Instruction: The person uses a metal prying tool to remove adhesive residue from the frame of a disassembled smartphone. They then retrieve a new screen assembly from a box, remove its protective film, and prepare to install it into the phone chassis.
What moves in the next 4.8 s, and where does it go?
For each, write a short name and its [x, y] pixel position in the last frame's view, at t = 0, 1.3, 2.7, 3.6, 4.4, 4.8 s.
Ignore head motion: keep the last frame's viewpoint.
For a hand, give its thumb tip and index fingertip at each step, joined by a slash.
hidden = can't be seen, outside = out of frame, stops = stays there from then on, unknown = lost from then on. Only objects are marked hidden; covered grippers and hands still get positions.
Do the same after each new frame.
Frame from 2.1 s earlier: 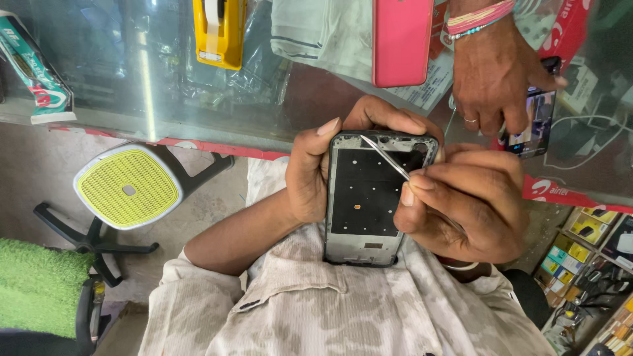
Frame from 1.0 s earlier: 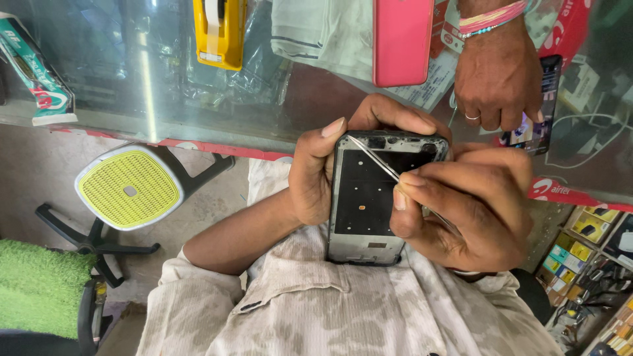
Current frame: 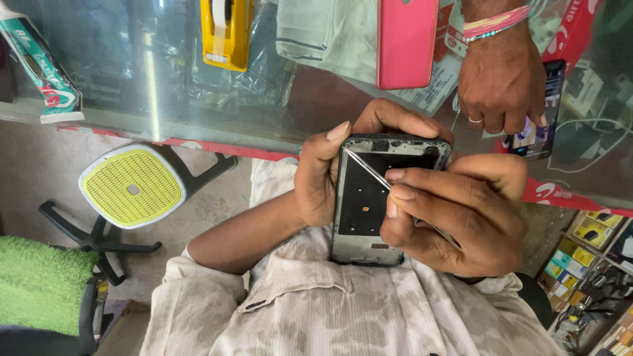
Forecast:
disassembled smartphone chassis: [381, 200] [377, 199] [378, 201] [372, 200] [369, 188] [368, 187]
curved metal tweezers: [404, 198] [431, 201] [497, 188] [490, 225] [535, 184] [520, 186]
left hand: [338, 123]/[412, 146] [330, 123]/[405, 152] [364, 163]/[409, 141] [353, 155]/[395, 137] [332, 133]/[418, 124] [352, 147]/[412, 125]
right hand: [382, 200]/[400, 189] [413, 209]/[441, 196] [510, 212]/[529, 186] [491, 246]/[524, 216] [545, 196]/[547, 170] [484, 177]/[527, 157]

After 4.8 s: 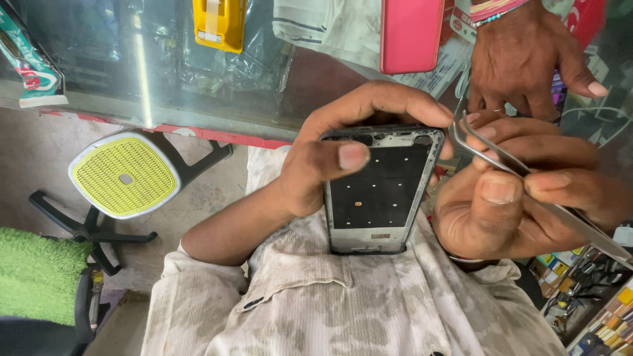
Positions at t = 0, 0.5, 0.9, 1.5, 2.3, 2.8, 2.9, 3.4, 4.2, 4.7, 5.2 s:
disassembled smartphone chassis: [377, 192] [377, 197] [377, 198] [372, 200] [377, 205] [380, 205] [379, 206] [374, 204] stops
curved metal tweezers: [542, 193] [498, 196] [474, 208] [443, 218] [452, 222] [458, 221] [461, 223] [465, 229] [463, 227] [460, 228] [452, 227]
left hand: [362, 150]/[425, 125] [400, 168]/[433, 129] [373, 178]/[421, 129] [371, 180]/[405, 125] [380, 179]/[408, 131] [391, 176]/[407, 138] [394, 179]/[407, 140] [387, 178]/[402, 134] [389, 171]/[400, 128] [383, 169]/[402, 129] [380, 170]/[400, 128]
right hand: [503, 182]/[551, 161] [448, 207]/[472, 199] [434, 192]/[462, 178] [395, 202]/[418, 196] [400, 198]/[424, 190] [408, 195]/[436, 187] [410, 194]/[437, 190] [417, 210]/[446, 201] [413, 199]/[442, 186] [396, 219]/[425, 187] [391, 210]/[414, 184]

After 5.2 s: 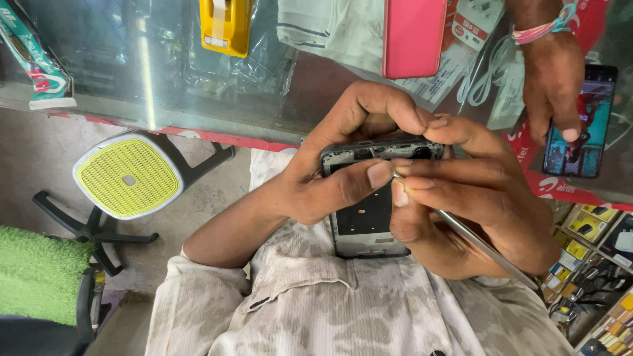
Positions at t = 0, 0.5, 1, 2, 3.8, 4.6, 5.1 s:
disassembled smartphone chassis: [377, 203] [377, 202] [378, 202] [379, 202] [401, 203] [443, 241] [491, 284]
curved metal tweezers: [456, 223] [451, 228] [453, 228] [456, 231] hidden [484, 179] [494, 181]
left hand: [384, 167]/[404, 125] [380, 170]/[402, 125] [397, 171]/[403, 128] [391, 169]/[404, 118] [346, 125]/[433, 132] [436, 257]/[543, 247] [408, 188]/[513, 177]
right hand: [394, 208]/[418, 181] [386, 212]/[410, 187] [399, 195]/[430, 181] [397, 207]/[418, 188] outside [472, 158]/[472, 143] [466, 167]/[474, 153]

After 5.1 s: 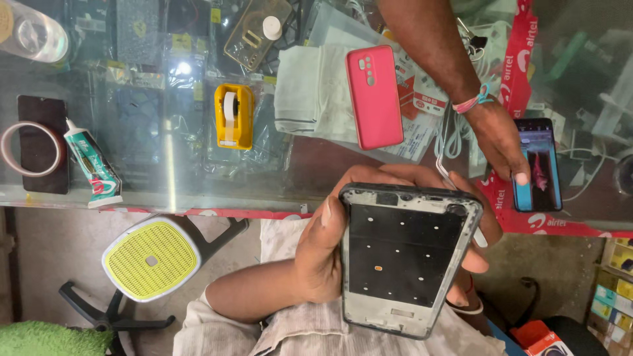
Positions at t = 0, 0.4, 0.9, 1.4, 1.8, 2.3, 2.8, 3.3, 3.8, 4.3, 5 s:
disassembled smartphone chassis: [403, 257] [403, 253] [398, 246] [406, 252] [402, 255] [397, 254] [397, 253] [396, 251] [391, 249] [390, 250] [390, 239]
curved metal tweezers: [462, 202] [477, 214] [546, 233] [508, 276] [527, 285] [531, 266] [530, 259] [527, 263] [515, 265] [517, 266] [551, 256]
left hand: [330, 199]/[412, 186] [333, 198]/[412, 186] [332, 184]/[417, 160] [350, 195]/[437, 181] [348, 201]/[439, 185] [342, 204]/[432, 186] [346, 203]/[433, 188] [343, 198]/[427, 185] [337, 192]/[419, 179] [338, 193]/[419, 186] [323, 194]/[393, 172]
right hand: [435, 193]/[441, 181] [439, 194]/[448, 181] [527, 233]/[554, 214] [444, 251]/[488, 237] [446, 267]/[500, 242] [466, 258]/[493, 234] [474, 255]/[509, 223] [472, 264]/[494, 234] [444, 243]/[496, 224] [439, 239]/[499, 224] [480, 225]/[545, 219]

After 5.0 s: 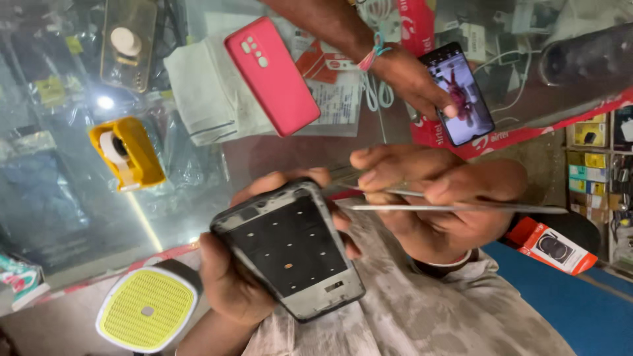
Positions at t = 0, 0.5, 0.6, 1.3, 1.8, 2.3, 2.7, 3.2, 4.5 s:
disassembled smartphone chassis: [292, 252] [301, 246] [301, 249] [315, 249] [314, 258] [317, 255] [312, 255] [306, 248] [215, 231]
curved metal tweezers: [451, 205] [543, 67] [556, 73] [405, 207] [407, 209] [409, 209] [421, 203] [428, 190] [399, 217]
left hand: [194, 241]/[273, 178] [201, 229]/[268, 181] [208, 223]/[272, 183] [229, 218]/[317, 169] [231, 230]/[322, 176] [236, 228]/[324, 178] [235, 234]/[320, 176] [237, 231]/[319, 169] [92, 258]/[161, 167]
right hand: [382, 195]/[431, 169] [511, 65]/[540, 58] [510, 70]/[539, 62] [354, 204]/[383, 182] [359, 208]/[384, 183] [362, 207]/[382, 182] [371, 196]/[403, 165] [368, 177]/[413, 163] [361, 224]/[378, 213]

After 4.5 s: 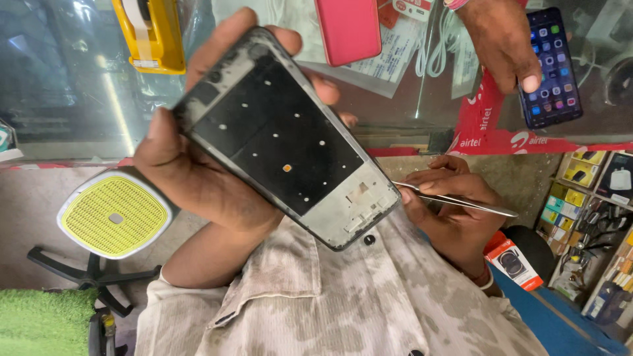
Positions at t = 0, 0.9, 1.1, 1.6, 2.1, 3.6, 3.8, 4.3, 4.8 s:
disassembled smartphone chassis: [287, 143] [296, 164] [361, 155] [398, 160] [394, 167] [403, 233] [402, 232] [399, 230] [404, 228]
curved metal tweezers: [457, 200] [438, 166] [470, 171] [500, 152] [504, 132] [556, 255] [548, 258] [533, 254] [553, 263]
left hand: [158, 121]/[249, 50] [178, 222]/[178, 114] [270, 153]/[270, 135] [356, 124]/[328, 135] [383, 74]/[443, 106] [380, 133]/[456, 164] [381, 132]/[452, 160] [375, 131]/[449, 161] [372, 131]/[445, 165]
right hand: [408, 197]/[436, 189] [403, 160]/[399, 135] [446, 151]/[446, 130] [477, 143]/[474, 117] [487, 118]/[496, 92] [443, 222]/[500, 204] [432, 229]/[490, 202] [423, 246]/[473, 201] [438, 244]/[479, 207]

